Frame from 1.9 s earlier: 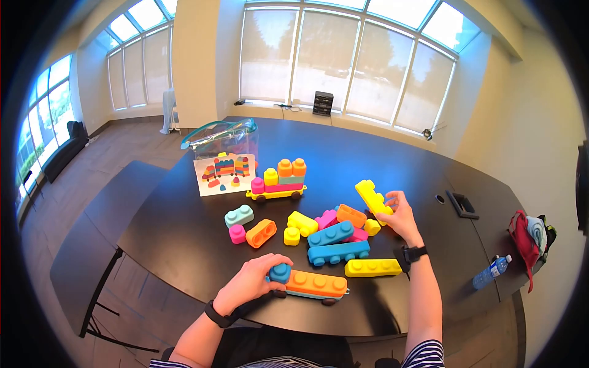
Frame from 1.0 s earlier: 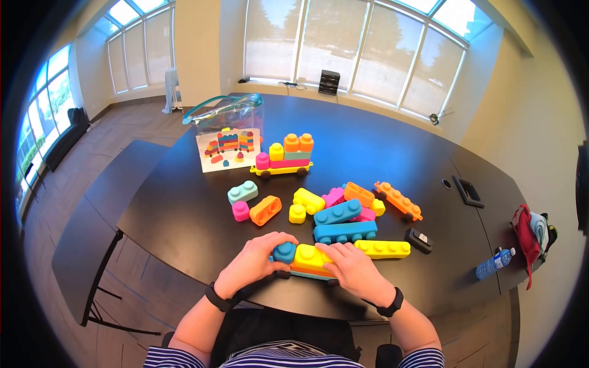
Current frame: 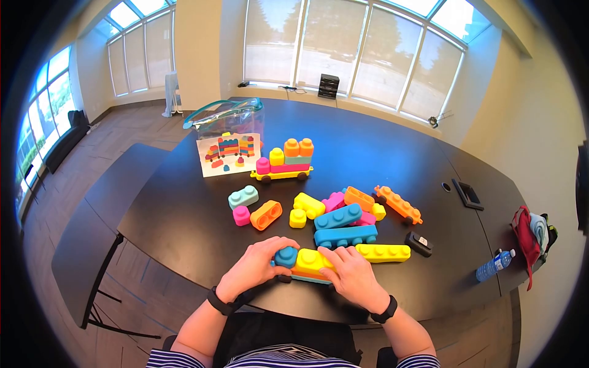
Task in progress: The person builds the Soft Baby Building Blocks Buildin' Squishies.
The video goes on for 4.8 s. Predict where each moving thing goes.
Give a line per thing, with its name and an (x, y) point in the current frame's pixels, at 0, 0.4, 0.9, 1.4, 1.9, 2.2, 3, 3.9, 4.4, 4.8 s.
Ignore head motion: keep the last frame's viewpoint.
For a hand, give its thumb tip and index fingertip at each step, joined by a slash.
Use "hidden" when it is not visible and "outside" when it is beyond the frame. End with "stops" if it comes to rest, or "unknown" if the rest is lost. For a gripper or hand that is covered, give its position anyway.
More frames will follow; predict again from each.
light blue wheeled block train car: (307, 277) (310, 277) (319, 276) (319, 276) (323, 278) (322, 279) (317, 279) stops
yellow three-stud block: (320, 262) (325, 263) (334, 265) (334, 265) (336, 266) (336, 266) (338, 269) (339, 267) (338, 266) (331, 270)
pink two-stud block: (365, 219) (365, 219) (365, 219) (365, 219) (365, 215) (374, 195) (309, 260) (307, 256) stops
pink two-stud block: (334, 201) (334, 201) (334, 201) (334, 201) (334, 201) (334, 201) (334, 201) (332, 206) (350, 213) (346, 254)
orange two-stud block: (266, 214) (266, 214) (272, 217) (275, 224) stops
orange two-stud block: (359, 199) (359, 199) (359, 199) (374, 188) stops
left hand: (292, 275)/(297, 246) (288, 261)/(292, 240) (267, 241)/(269, 220) (290, 251)/(294, 234) (303, 277)/(309, 251) (303, 277)/(308, 252) (301, 277)/(301, 227) (300, 275)/(310, 246) stops
right hand: (322, 270)/(321, 249) (328, 272)/(327, 251) (364, 215)/(362, 201) (374, 192)/(378, 181) (359, 225)/(362, 214) (370, 203)/(375, 188) (307, 245)/(304, 242) (344, 204)/(329, 198) (350, 230)/(354, 201) (343, 266)/(342, 240)

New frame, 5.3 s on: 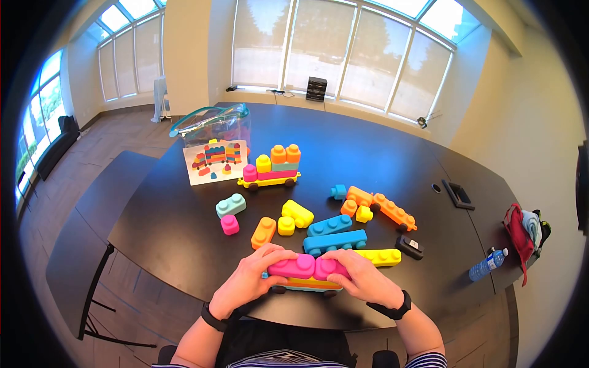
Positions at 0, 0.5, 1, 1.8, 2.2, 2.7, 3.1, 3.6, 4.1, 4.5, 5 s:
pink two-stud block: (292, 267) (290, 266) (291, 266) (292, 269) (292, 272) (293, 273) (299, 274) (305, 273) (299, 274) (299, 274) (305, 275)
pink two-stud block: (333, 269) (334, 268) (336, 269) (335, 271) (333, 274) (328, 275) (332, 275) (343, 276) stops
blue four-stud block: (335, 242) (333, 244) (331, 239) (314, 253) (312, 258) (310, 258) (316, 258) (328, 259) stops
orange single-stud block: (349, 208) (349, 208) (349, 208) (349, 208) (349, 208) (349, 208) (349, 208) (349, 208) (349, 208) (349, 205) (328, 229)
mint two-stud block: (230, 205) (230, 205) (230, 205) (230, 205) (230, 205) (230, 205) (230, 205) (230, 205) (236, 204) (257, 221) (259, 223)
left hand: (285, 282)/(296, 255) (284, 282)/(293, 255) (285, 282)/(294, 255) (287, 281)/(274, 226) (286, 283)/(277, 229) (288, 275)/(277, 227) (289, 273)/(292, 238) (268, 240)/(256, 211) (247, 218)/(235, 191) (261, 224)/(258, 208) (295, 279)/(298, 234)
right hand: (328, 277)/(324, 259) (352, 247)/(346, 237) (353, 246)/(342, 230) (330, 267)/(331, 238) (327, 269)/(329, 247) (324, 270)/(324, 247) (330, 269)/(331, 247) (342, 266)/(346, 248) (371, 214)/(366, 200) (351, 211)/(345, 202) (337, 242)/(328, 212)

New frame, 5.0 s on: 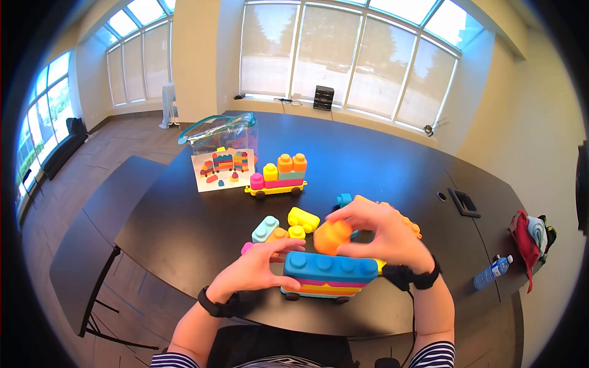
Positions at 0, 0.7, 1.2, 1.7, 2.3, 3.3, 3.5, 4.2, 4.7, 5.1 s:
light blue wheeled block train car: (319, 291) (320, 291) (324, 289) (321, 292) (358, 185) (342, 189) (341, 190) (334, 188) stops
yellow three-stud block: (329, 288) (331, 287) (334, 287) (334, 289) (370, 180) (351, 183) (350, 184) (342, 182) stops
pink two-stud block: (309, 282) (315, 282) (308, 279) (305, 282) (346, 167) (335, 172) (334, 173) (325, 170) stops
pink two-stud block: (346, 284) (342, 283) (351, 282) (349, 283) (382, 173) (361, 179) (360, 179) (352, 177) stops
blue four-stud block: (330, 268) (321, 264) (335, 265) (331, 267) (368, 155) (351, 165) (349, 165) (341, 163) stops
orange single-stud block: (331, 236) (301, 261) (302, 257) (299, 260) (343, 138) (334, 149) (331, 150) (322, 148) stops
orange two-stud block: (365, 205) (365, 205) (365, 205) (365, 205) (365, 205) (365, 205) (365, 205) (365, 205) (363, 206) (355, 212)
left hand: (299, 285)/(303, 241) (305, 285)/(306, 255) (295, 300)/(294, 270) (285, 304)/(291, 277) (330, 186)/(332, 166) (292, 178)/(283, 156) (292, 180)/(283, 164) (292, 179)/(282, 165) (310, 166)/(302, 145) (344, 221)/(347, 199)
right hand: (340, 249)/(331, 220) (304, 276)/(295, 247) (369, 292)/(370, 258) (346, 305)/(346, 273) (382, 191)/(382, 181) (361, 198)/(363, 190) (360, 197)/(361, 188) (351, 197)/(352, 187) (367, 208)/(370, 201) (357, 221)/(357, 215)

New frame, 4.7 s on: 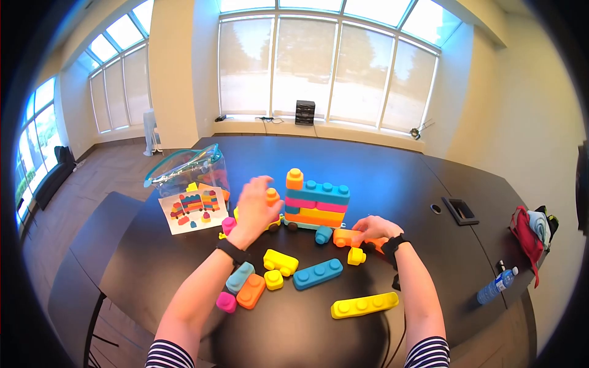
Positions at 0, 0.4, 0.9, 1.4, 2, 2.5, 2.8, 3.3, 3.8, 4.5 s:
orange wheeled train base: (379, 245) (379, 245) (383, 265) (382, 250) (297, 343) (300, 335) (302, 333) (313, 328) (312, 328) (298, 332)
blue three-stud block: (318, 274) (318, 274) (318, 274) (318, 274) (318, 274) (318, 274) (318, 274) (310, 285) (301, 316) (286, 331)
orange two-stud block: (347, 238) (337, 248) (325, 259) stops
blue single-stud block: (323, 236) (317, 240) (310, 247) stops
left hand: (281, 203)/(269, 180) (327, 257)/(330, 232) (306, 266)/(297, 252) (250, 303)/(243, 265) (227, 308)/(224, 286) (244, 321)/(234, 299) (270, 344)/(265, 318) (299, 297)/(292, 276) (286, 327)/(287, 303) (271, 339)/(275, 316)
right hand: (352, 241)/(355, 230) (341, 258)/(341, 250) (365, 255)/(350, 237) (388, 260)/(387, 242) (307, 349)/(299, 327) (344, 321)/(345, 296) (366, 311)/(365, 290) (363, 304)/(364, 287) (343, 330)/(346, 299) (317, 344)/(313, 317)

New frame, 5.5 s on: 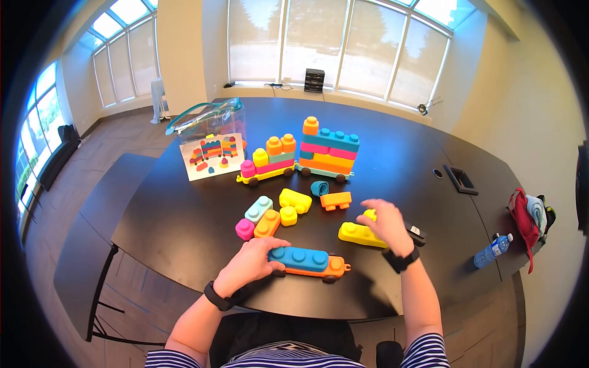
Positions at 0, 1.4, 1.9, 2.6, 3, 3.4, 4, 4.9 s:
yellow single-stud block: (370, 216) (335, 260) (337, 260) (348, 262) (349, 262) (346, 261) (336, 260) (321, 259)
orange two-stud block: (267, 224) (267, 224) (267, 224) (270, 223) (278, 226) (296, 251) (289, 255) (280, 252)
left hand: (283, 269)/(287, 245) (283, 267)/(287, 243) (284, 267)/(288, 243) (273, 241)/(261, 221) (272, 241)/(266, 221) (286, 261)/(298, 239) (279, 270)/(288, 242) (271, 267)/(282, 241)
right hand: (359, 219)/(365, 201) (335, 273)/(328, 249) (334, 273)/(329, 249) (345, 273)/(340, 250) (344, 273)/(340, 249) (341, 273)/(337, 250) (333, 274)/(329, 251) (341, 215)/(334, 192)

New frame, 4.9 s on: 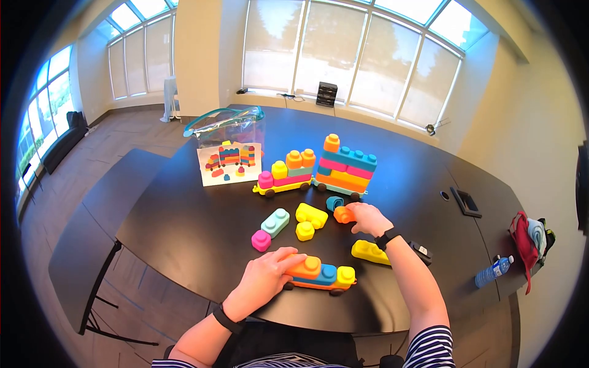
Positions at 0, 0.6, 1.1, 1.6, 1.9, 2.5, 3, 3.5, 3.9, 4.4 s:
orange wheeled train base: (315, 285) (313, 284) (314, 285) (311, 284) (312, 284) (313, 284) (326, 283) stops
orange two-stud block: (304, 267) (302, 266) (302, 265) (303, 265) (303, 265) (307, 266) (318, 265) (318, 265) (317, 265) (319, 272)
orange two-stud block: (347, 214) (353, 231) (348, 242) (336, 264) (334, 266) (337, 267) (351, 269) stops
yellow two-stud block: (311, 215) (311, 215) (311, 215) (311, 215) (311, 215) (311, 215) (316, 214) (309, 215) (310, 209) (323, 258)
left hand: (289, 280)/(303, 256) (288, 278)/(302, 256) (289, 279)/(302, 256) (288, 277)/(302, 255) (289, 277)/(303, 255) (299, 271)/(304, 256) (299, 219)/(317, 207) (300, 216)/(315, 208) (304, 217)/(312, 201) (314, 272)/(333, 242)
right hand: (354, 232)/(349, 210) (358, 232)/(354, 223) (351, 247)/(340, 235) (339, 276)/(332, 245) (331, 274)/(330, 252) (328, 275)/(332, 254) (344, 275)/(347, 257) stops

